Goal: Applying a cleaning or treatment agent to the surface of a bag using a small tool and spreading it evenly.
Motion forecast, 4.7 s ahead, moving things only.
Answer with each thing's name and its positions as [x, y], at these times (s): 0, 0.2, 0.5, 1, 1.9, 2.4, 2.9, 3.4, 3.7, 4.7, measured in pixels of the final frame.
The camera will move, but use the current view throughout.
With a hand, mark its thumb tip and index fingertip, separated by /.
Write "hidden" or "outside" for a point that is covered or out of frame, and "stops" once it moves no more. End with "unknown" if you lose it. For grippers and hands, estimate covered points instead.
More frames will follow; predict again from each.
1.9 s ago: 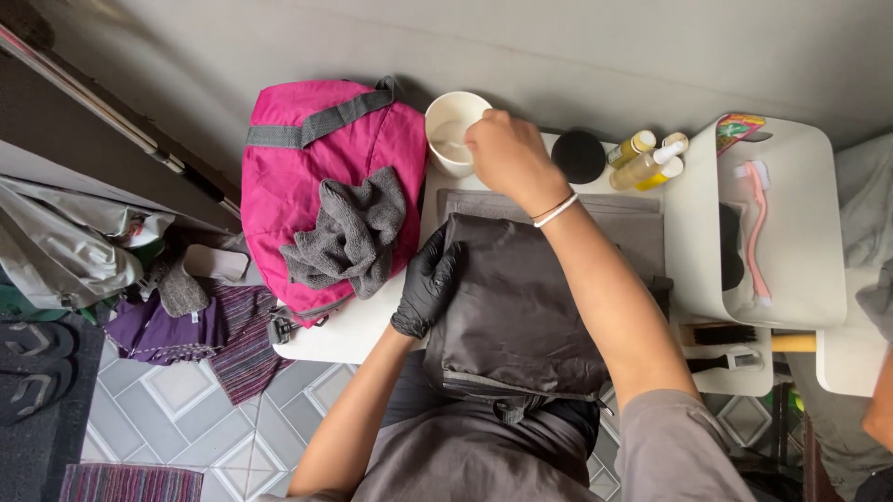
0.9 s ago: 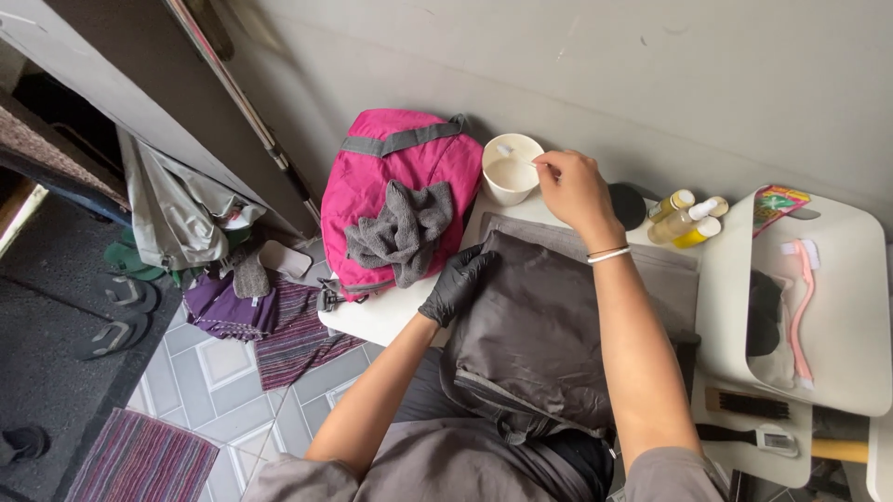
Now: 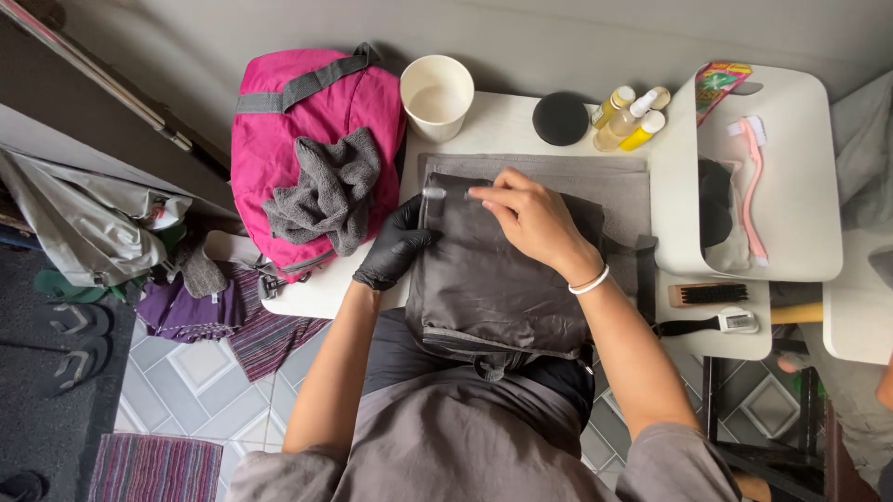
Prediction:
clear-handled toothbrush: [463, 195] [465, 186] [468, 219] [468, 194] [492, 203] [476, 222] [475, 200] [470, 192] [478, 200] [510, 216]
left hand: [447, 236]/[444, 192] [447, 236]/[444, 195] [444, 237]/[442, 190] [442, 241]/[442, 191] [441, 237]/[442, 188] [434, 223]/[444, 179] [446, 209]/[457, 173] [434, 215]/[449, 176] [428, 195]/[440, 183] [442, 209]/[452, 189]
right hand: [489, 202]/[471, 195] [491, 195]/[473, 188] [493, 218]/[476, 214] [495, 197]/[476, 193] [515, 209]/[500, 201] [499, 225]/[483, 220] [493, 206]/[474, 197] [496, 198]/[479, 191] [502, 205]/[487, 199] [530, 221]/[515, 217]

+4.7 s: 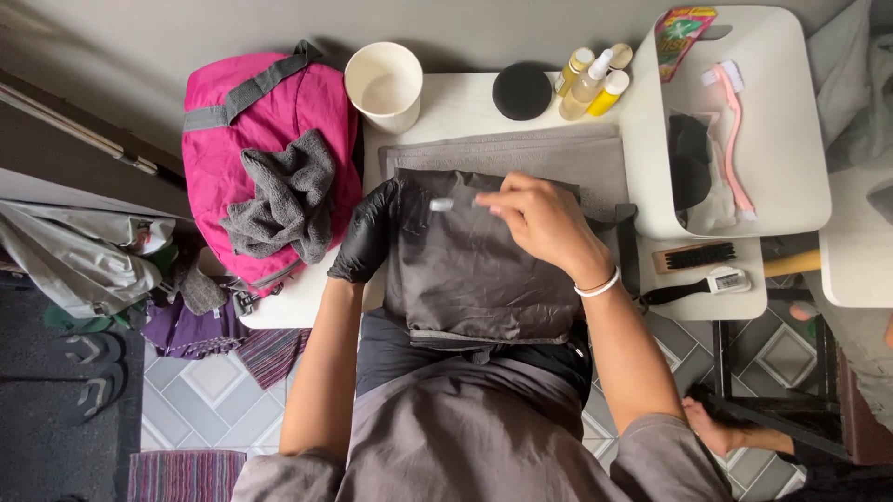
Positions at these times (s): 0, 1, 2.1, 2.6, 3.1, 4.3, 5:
clear-handled toothbrush: [472, 204] [429, 76] [459, 176] [462, 214] [466, 205] [434, 217] [478, 206]
left hand: [408, 204]/[417, 181] [394, 192]/[404, 179] [400, 177]/[405, 181] [400, 189]/[409, 188] [402, 187]/[410, 184] [401, 199]/[399, 168] [402, 201]/[409, 185]
right hand: [493, 207]/[477, 204] [454, 85]/[440, 80] [484, 178]/[470, 176] [484, 217]/[471, 216] [489, 207]/[478, 209] [453, 215]/[442, 216] [500, 210]/[487, 208]

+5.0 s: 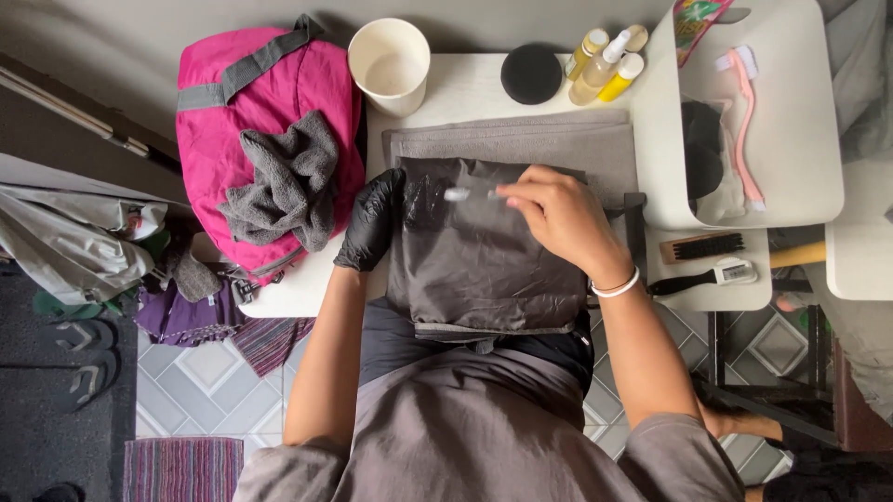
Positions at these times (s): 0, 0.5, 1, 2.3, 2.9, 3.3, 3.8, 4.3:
clear-handled toothbrush: [488, 194] [496, 188] [502, 199] [512, 220] [524, 186] [513, 196] [453, 76] [392, 53]
right hand: [511, 198]/[497, 196] [519, 190]/[504, 188] [522, 199]/[505, 202] [534, 216]/[517, 216] [549, 189]/[532, 188] [536, 197]/[522, 195] [481, 86]/[468, 76] [436, 59]/[428, 69]

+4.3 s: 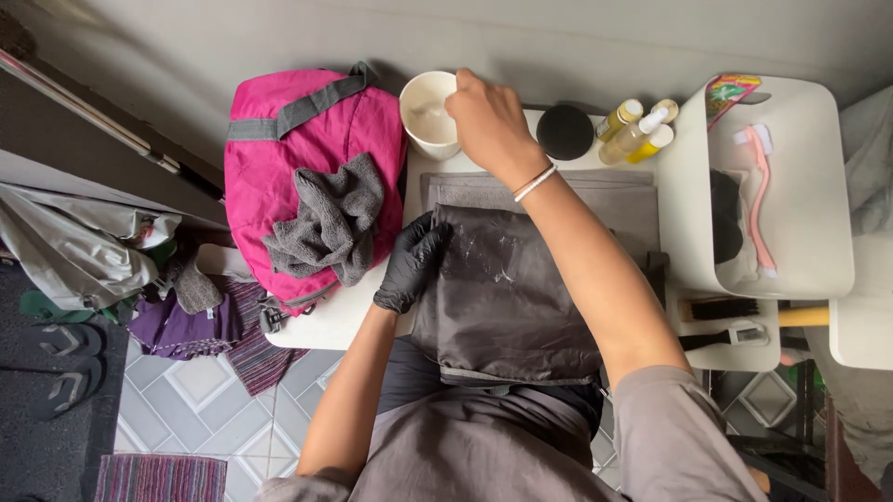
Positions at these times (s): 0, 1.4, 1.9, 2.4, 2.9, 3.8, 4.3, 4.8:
clear-handled toothbrush: [445, 107] [474, 254] [476, 252] [479, 258] [505, 251] [525, 244] [516, 272] [548, 266]
left hand: [447, 227]/[455, 224] [460, 251]/[460, 229] [444, 232]/[461, 211] [449, 219]/[467, 210] [455, 225]/[467, 216] [442, 227]/[455, 217] [437, 224]/[442, 214] [439, 222]/[440, 209]
right hand: [485, 116]/[478, 126] [490, 277]/[477, 261] [493, 278]/[480, 265] [499, 280]/[485, 266] [519, 274]/[509, 262] [535, 272]/[527, 259] [533, 293]/[519, 284] [562, 293]/[553, 280]

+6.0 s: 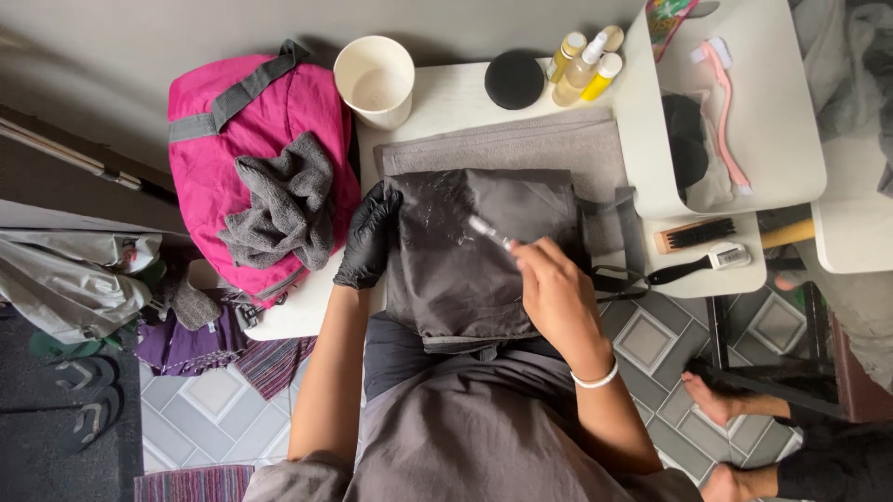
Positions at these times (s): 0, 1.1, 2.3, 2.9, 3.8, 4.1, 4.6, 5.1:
clear-handled toothbrush: [504, 240] [429, 217] [420, 189] [437, 192] [438, 237] [452, 225] [465, 236] [488, 243]
left hand: [395, 191]/[398, 177] [394, 175]/[403, 162] [379, 173]/[406, 168] [379, 178]/[403, 179] [384, 185]/[399, 175] [395, 190]/[405, 174] [402, 189]/[416, 168] [413, 203]/[410, 169]
right hand: [523, 263]/[508, 255] [449, 230]/[435, 226] [445, 206]/[427, 195] [460, 212]/[443, 199] [463, 251]/[444, 243] [472, 242]/[457, 231] [490, 254]/[472, 245] [512, 258]/[494, 247]

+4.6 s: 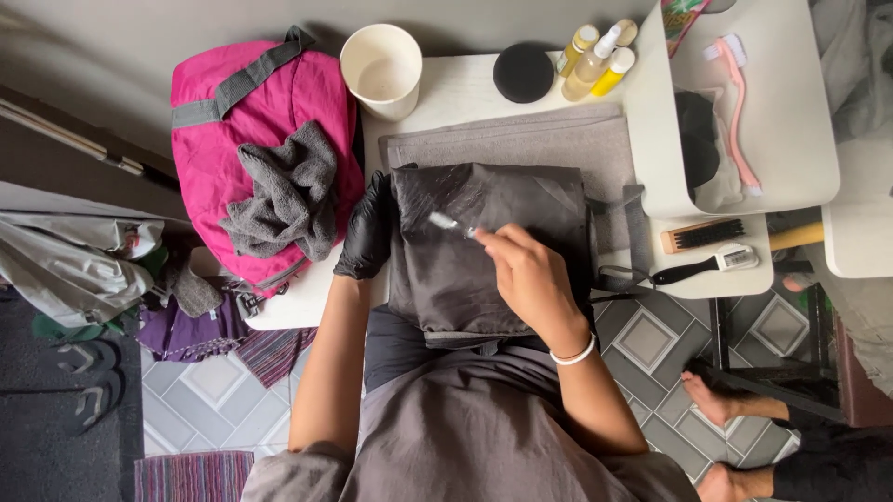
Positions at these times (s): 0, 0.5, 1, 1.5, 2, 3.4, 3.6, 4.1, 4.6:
clear-handled toothbrush: [467, 230] [491, 237] [513, 242] [528, 163] [398, 62] [550, 234] [544, 242] [565, 236] [562, 250]
left hand: [404, 181]/[418, 160] [415, 195]/[413, 161] [415, 191]/[422, 165] [423, 166]/[436, 163] [403, 173]/[401, 201] [407, 188]/[416, 196] [407, 188]/[413, 188] stops
right hand: [493, 248]/[475, 239] [514, 253]/[496, 242] [540, 263]/[520, 250] [552, 183]/[540, 167] [441, 73]/[424, 78] [567, 265]/[554, 244] [561, 270]/[545, 253] [589, 261]/[569, 244] [587, 268]/[566, 257]

